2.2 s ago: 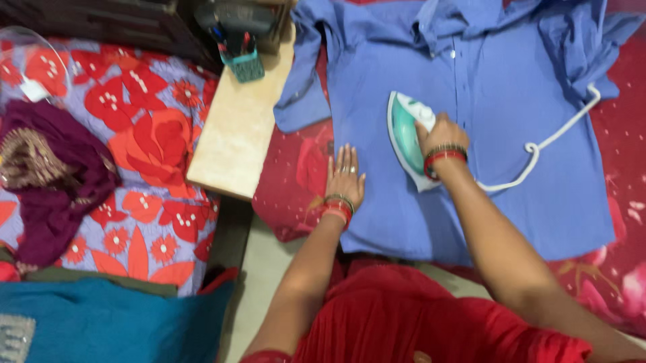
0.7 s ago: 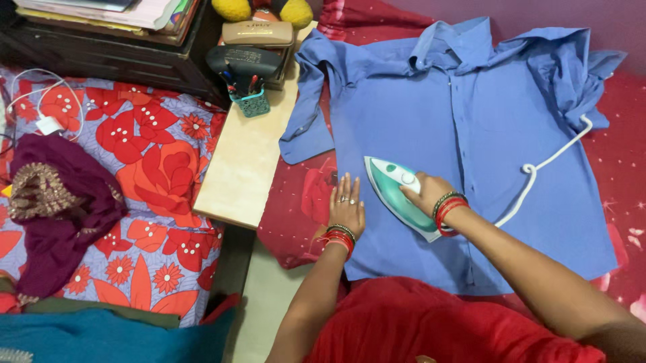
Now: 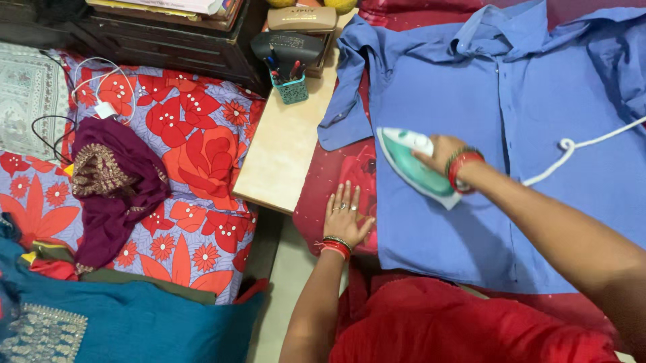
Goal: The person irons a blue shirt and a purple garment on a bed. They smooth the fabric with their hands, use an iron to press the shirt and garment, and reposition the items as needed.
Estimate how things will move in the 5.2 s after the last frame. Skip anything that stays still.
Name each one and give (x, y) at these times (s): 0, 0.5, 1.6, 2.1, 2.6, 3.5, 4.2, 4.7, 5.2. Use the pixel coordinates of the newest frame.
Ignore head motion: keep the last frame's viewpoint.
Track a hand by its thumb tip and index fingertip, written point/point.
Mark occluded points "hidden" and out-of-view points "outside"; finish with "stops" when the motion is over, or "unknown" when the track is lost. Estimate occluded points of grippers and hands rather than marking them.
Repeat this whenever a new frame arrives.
teal and white iron: (417, 164) (406, 122) (454, 286) outside outside outside stops
blue button-up shirt: (505, 146) (505, 146) (505, 146) (505, 146) (505, 146) (505, 146) (496, 139) (524, 160) (539, 197)
left hand: (374, 217)/(355, 184) (372, 215)/(357, 184) (385, 184)/(378, 171) (502, 225)/(495, 192) (493, 216)/(485, 183) (501, 218)/(492, 185) (500, 215)/(491, 184) (485, 206)/(462, 183) (478, 206)/(469, 199)
right hand: (413, 150)/(429, 143) (399, 106)/(415, 104) (460, 294)/(470, 275) outside outside (627, 182)/(639, 177) (559, 29)/(569, 11) (588, 205)/(589, 199) (611, 297)/(608, 290)

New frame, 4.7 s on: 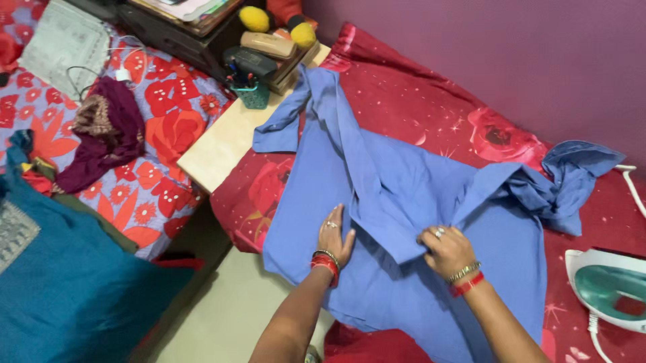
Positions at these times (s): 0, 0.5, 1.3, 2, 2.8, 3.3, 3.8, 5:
blue button-up shirt: (414, 212) (416, 256) outside outside outside outside outside outside
left hand: (352, 231)/(342, 208) (348, 231)/(353, 228) outside outside outside outside outside (15, 250)/outside
right hand: (430, 253)/(425, 244) (425, 344)/(419, 333) (439, 299)/(433, 289) outside outside outside outside (21, 164)/(7, 143)

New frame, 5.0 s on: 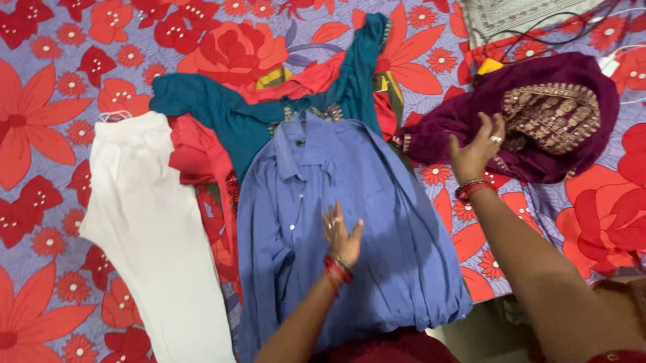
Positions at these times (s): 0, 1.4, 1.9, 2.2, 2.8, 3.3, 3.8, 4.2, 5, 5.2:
purple embroidered garment: (530, 119) outside outside hidden hidden hidden hidden hidden outside outside
left hand: (363, 221)/(337, 202) outside unknown

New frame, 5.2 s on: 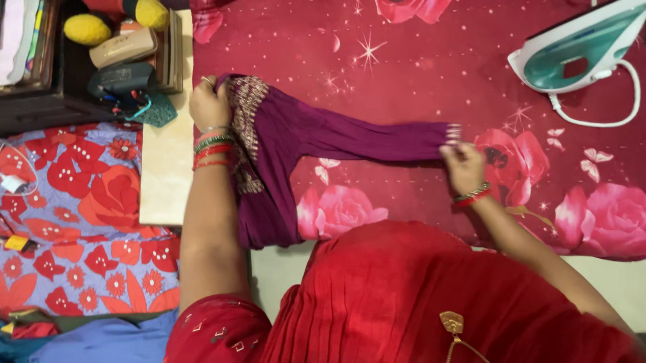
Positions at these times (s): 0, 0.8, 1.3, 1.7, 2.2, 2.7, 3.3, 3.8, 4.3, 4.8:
teal and white iron: (577, 52) (577, 52) (577, 52) (577, 52) (577, 52) (577, 52) (597, 41) (419, 141) (365, 81) (357, 93)
purple embroidered garment: (278, 141) (321, 150) (320, 148) (307, 147) (319, 154) stops
left hand: (224, 81)/(220, 83) (336, 89)/(345, 71) (337, 98)/(349, 77) (369, 139)/(355, 101) (347, 101)/(347, 96) (382, 144)/(376, 109) (360, 159)/(360, 136) (353, 163)/(349, 137) (346, 163)/(337, 137) (329, 160)/(319, 139)
right hand: (447, 148)/(450, 150) (506, 140)/(507, 148) (491, 136)/(500, 145) (506, 137)/(518, 143) (452, 155)/(484, 129) (453, 157)/(488, 130) (578, 62)/(591, 56) (428, 131)/(444, 141) (368, 65)/(380, 77) (363, 74)/(369, 88)

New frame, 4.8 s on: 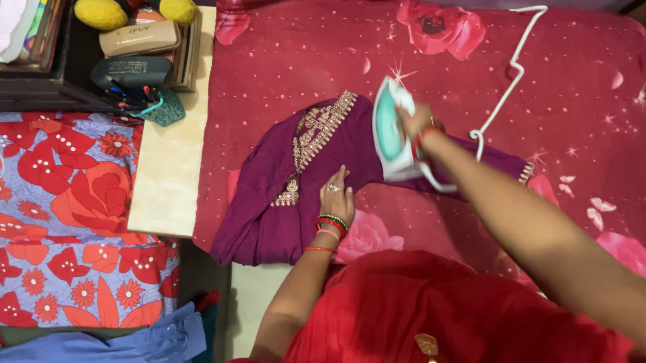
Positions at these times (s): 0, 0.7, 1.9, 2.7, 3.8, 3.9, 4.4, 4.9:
teal and white iron: (396, 129) (398, 118) (430, 196) (451, 159) (468, 182) (469, 199) (450, 154) (418, 129)
left hand: (348, 188)/(341, 165) (345, 184)/(339, 162) (362, 191)/(346, 164) stops
right hand: (398, 108)/(400, 123) (396, 94)/(402, 113) (428, 191)/(444, 178) (438, 145)/(460, 139) (463, 181)/(481, 169) (466, 201)/(482, 186) (440, 147)/(462, 141) (414, 124)/(436, 114)

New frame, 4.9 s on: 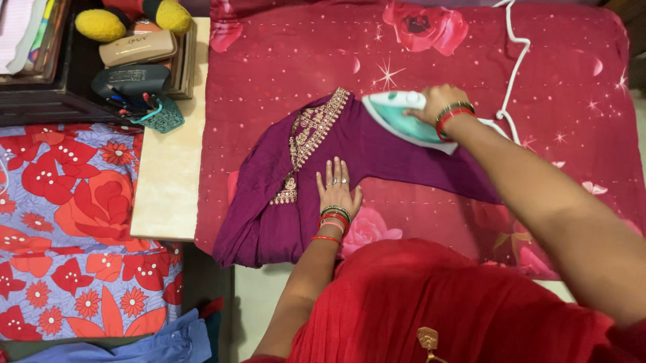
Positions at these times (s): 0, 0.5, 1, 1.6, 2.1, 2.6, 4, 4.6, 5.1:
teal and white iron: (409, 119) (411, 164) (411, 171) (418, 152) (482, 139) (499, 181) (509, 184) (503, 202) (494, 162)
left hand: (358, 187)/(340, 161) (357, 188)/(340, 160) (356, 187)/(339, 161) (358, 185)/(341, 159) (417, 151)/(411, 124) (421, 156)/(415, 124) (418, 157)/(413, 126) (403, 158)/(397, 124) (401, 155)/(393, 125)
right hand: (405, 117)/(426, 107) (409, 164)/(429, 150) (410, 172)/(426, 160) (413, 155)/(434, 145) (476, 133)/(501, 131) (509, 184)/(530, 182) (515, 188)/(538, 186) (509, 213)/(529, 203) (494, 169)/(517, 166)

